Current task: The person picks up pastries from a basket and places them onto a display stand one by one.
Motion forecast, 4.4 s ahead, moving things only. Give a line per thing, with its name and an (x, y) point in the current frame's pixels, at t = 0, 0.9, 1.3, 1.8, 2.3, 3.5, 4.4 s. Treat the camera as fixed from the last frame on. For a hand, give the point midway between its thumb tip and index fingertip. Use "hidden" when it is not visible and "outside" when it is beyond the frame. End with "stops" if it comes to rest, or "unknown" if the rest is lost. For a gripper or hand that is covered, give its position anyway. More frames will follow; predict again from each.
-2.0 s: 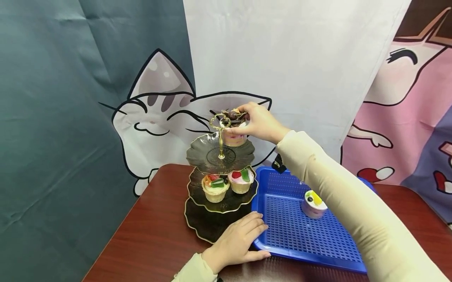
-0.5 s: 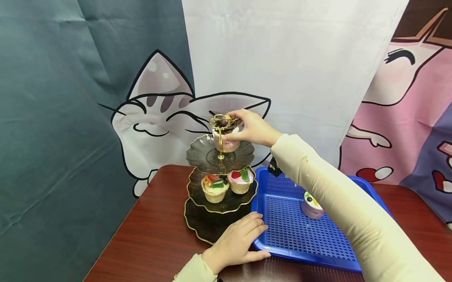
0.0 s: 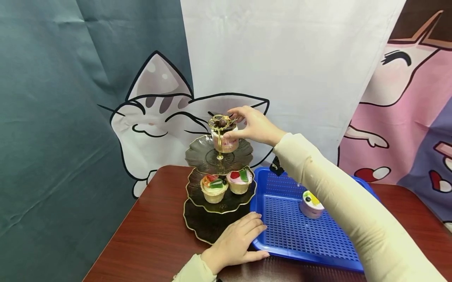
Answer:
right hand: (226, 124) (250, 123) (261, 130) (271, 146) (280, 156) (303, 176) (315, 191)

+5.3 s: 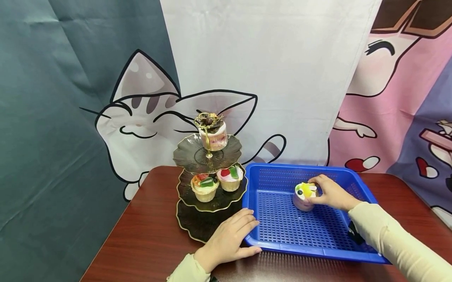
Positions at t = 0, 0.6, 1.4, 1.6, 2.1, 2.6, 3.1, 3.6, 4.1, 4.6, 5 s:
pink cake cup with yellow fruit and blueberry topping: (305, 197) (305, 196) (305, 196) (306, 197) (305, 198) (305, 197) (305, 194) (302, 187) (294, 180) (286, 174) (280, 170)
right hand: (307, 194) (307, 196) (307, 196) (308, 196) (308, 196) (309, 195) (308, 191) (305, 185) (298, 177) (290, 172) (284, 166)

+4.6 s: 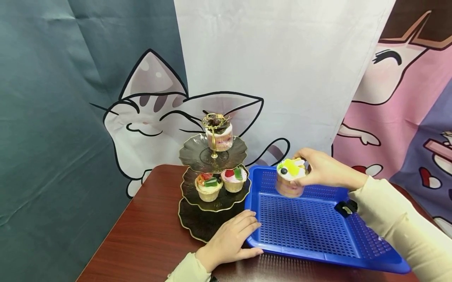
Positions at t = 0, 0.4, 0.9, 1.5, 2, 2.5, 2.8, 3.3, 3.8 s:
pink cake cup with yellow fruit and blueberry topping: (291, 177) (285, 172) (274, 162) (260, 146) (240, 140) (231, 142) (227, 146) (224, 148) (224, 149)
right hand: (294, 175) (288, 169) (276, 158) (263, 141) (243, 138) (232, 141) (228, 144) (224, 147) (224, 147)

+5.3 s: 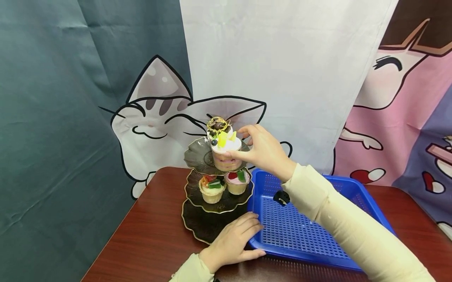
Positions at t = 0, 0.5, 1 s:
right hand: (232, 143) (243, 146) unknown

